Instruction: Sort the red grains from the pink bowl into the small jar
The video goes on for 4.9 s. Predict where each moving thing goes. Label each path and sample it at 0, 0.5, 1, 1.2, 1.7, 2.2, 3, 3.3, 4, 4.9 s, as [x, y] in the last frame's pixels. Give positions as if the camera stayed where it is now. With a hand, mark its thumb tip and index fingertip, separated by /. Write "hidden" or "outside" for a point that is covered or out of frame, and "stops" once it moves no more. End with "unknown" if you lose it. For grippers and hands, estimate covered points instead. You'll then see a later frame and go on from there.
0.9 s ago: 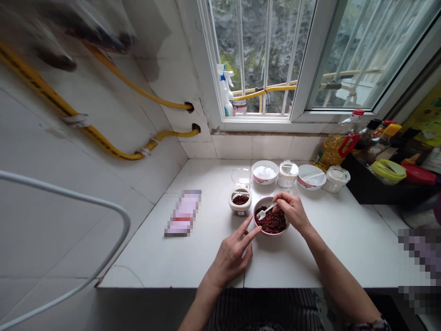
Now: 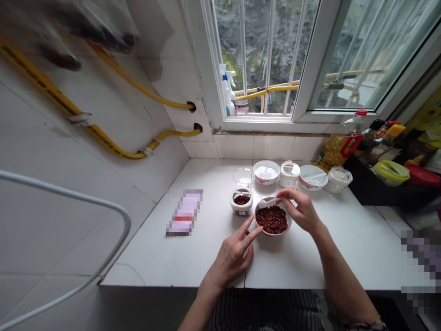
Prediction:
small white plastic spoon: [271, 200] [271, 211] [275, 207] [272, 212] [272, 208] [270, 209] [270, 210] [270, 210] [252, 199] [269, 207]
right hand: [281, 197]/[275, 200] [277, 205]/[272, 211] [283, 201]/[278, 206] [280, 205]/[275, 210] [281, 201]/[275, 205] [281, 202]/[276, 202] [279, 201]/[275, 206] [280, 201]/[274, 205] [264, 200]/[256, 200] [280, 201]/[274, 203]

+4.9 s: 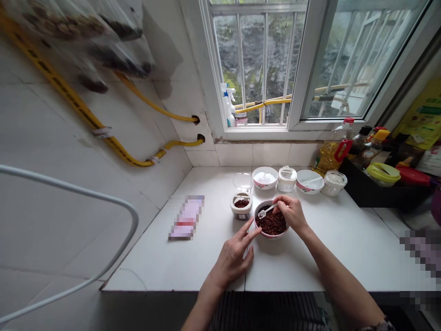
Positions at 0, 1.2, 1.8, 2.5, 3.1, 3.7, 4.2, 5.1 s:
small white plastic spoon: [267, 210] [255, 201] [266, 214] [266, 209] [251, 202] [265, 213] [268, 212] [261, 197]
right hand: [278, 203]/[272, 205] [272, 202]/[262, 200] [275, 206]/[270, 208] [278, 201]/[273, 202] [264, 203]/[254, 203] [274, 206]/[268, 210] [277, 203]/[272, 208] [273, 196]/[268, 195]

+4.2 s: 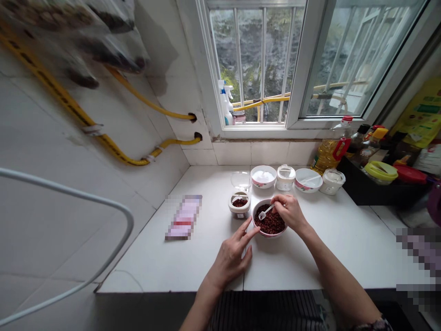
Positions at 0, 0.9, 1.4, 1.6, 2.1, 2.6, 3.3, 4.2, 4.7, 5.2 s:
small white plastic spoon: [267, 211] [259, 196] [269, 205] [264, 213] [266, 210] [261, 200] [268, 206] [266, 210] [247, 202] [267, 208]
right hand: [276, 202]/[271, 207] [271, 195]/[267, 194] [278, 199]/[272, 201] [271, 205]/[266, 210] [276, 203]/[271, 204] [273, 194]/[270, 195] [278, 198]/[272, 201] [277, 201]/[273, 202] [259, 204]/[249, 207] [277, 200]/[270, 203]

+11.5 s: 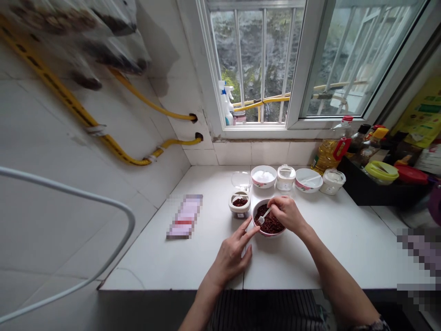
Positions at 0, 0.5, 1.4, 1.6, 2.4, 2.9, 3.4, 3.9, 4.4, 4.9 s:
small white plastic spoon: [265, 215] [267, 214] [260, 193] [249, 200] [266, 211] [267, 207] [250, 198] [265, 213] [266, 210] [255, 194]
right hand: [272, 206]/[268, 211] [274, 206]/[269, 210] [273, 191]/[269, 191] [259, 201]/[252, 202] [275, 202]/[270, 204] [277, 198]/[273, 200] [262, 200]/[254, 200] [272, 204]/[266, 209] [275, 202]/[270, 204] [268, 194]/[263, 193]

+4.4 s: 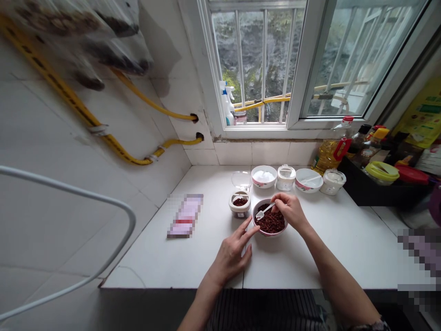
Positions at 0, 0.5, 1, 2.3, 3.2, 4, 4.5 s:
small white plastic spoon: [266, 210] [256, 194] [267, 204] [269, 208] [252, 198] [265, 210] [263, 201]
right hand: [275, 202]/[271, 204] [268, 193]/[263, 193] [277, 197]/[271, 199] [278, 200]/[272, 203] [266, 199]/[258, 199] [275, 202]/[270, 203] [274, 194]/[271, 195]

